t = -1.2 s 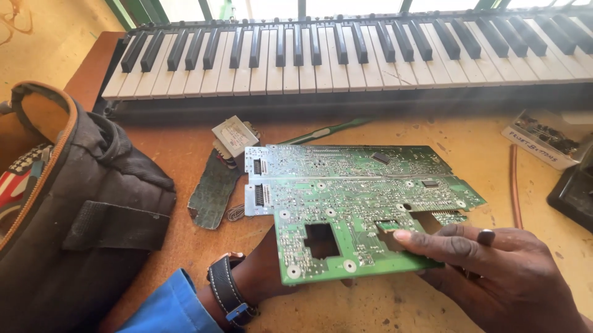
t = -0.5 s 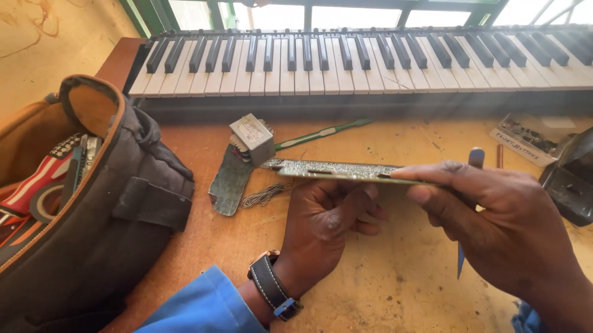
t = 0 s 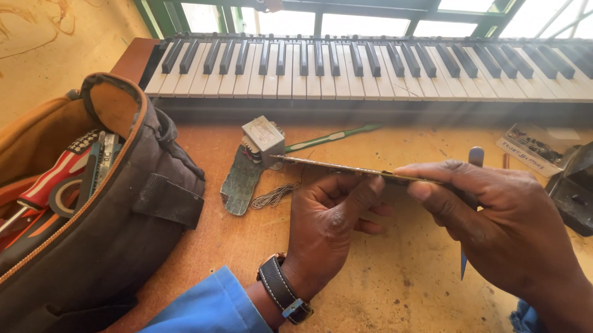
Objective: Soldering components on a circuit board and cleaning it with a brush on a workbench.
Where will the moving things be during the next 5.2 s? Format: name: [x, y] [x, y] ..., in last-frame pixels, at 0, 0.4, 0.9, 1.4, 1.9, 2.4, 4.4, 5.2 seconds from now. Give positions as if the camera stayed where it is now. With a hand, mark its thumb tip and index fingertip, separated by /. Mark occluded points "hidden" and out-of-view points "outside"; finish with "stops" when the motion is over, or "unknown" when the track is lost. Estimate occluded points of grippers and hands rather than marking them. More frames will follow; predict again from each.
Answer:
green circuit board: [357, 170] [358, 176] [363, 170] [426, 154] [409, 156] [403, 155] [385, 185] hidden
metal tweezers: [470, 211] [471, 218] [474, 217] [510, 155] [434, 141] [413, 140] [482, 217] hidden
left hand: [379, 183]/[381, 191] [377, 192]/[372, 212] [376, 189]/[375, 197] [407, 133]/[393, 131] [401, 126]/[382, 130] [384, 121]/[376, 136] [368, 200]/[376, 216] unknown
right hand: [419, 191]/[399, 173] [416, 205]/[401, 181] [426, 204]/[407, 175] [516, 138]/[496, 125] [472, 150]/[476, 149] [450, 155]/[450, 172] [417, 249]/[425, 236] unknown

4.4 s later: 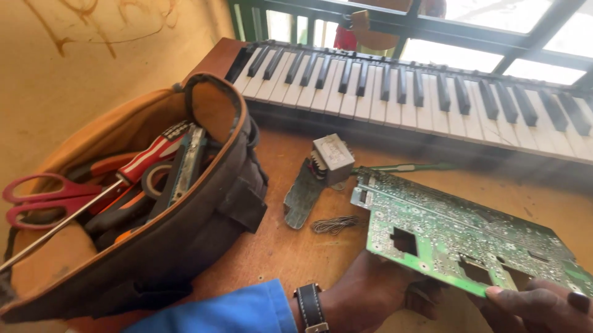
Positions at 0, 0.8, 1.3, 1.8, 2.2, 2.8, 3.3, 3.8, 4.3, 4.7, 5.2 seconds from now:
green circuit board: [459, 236] hidden hidden [453, 242] [457, 230] [461, 227] [459, 224] [454, 226] [457, 223] [477, 183] [459, 214]
metal tweezers: [578, 303] hidden hidden hidden [568, 312] [548, 280] [535, 260] [555, 332] stops

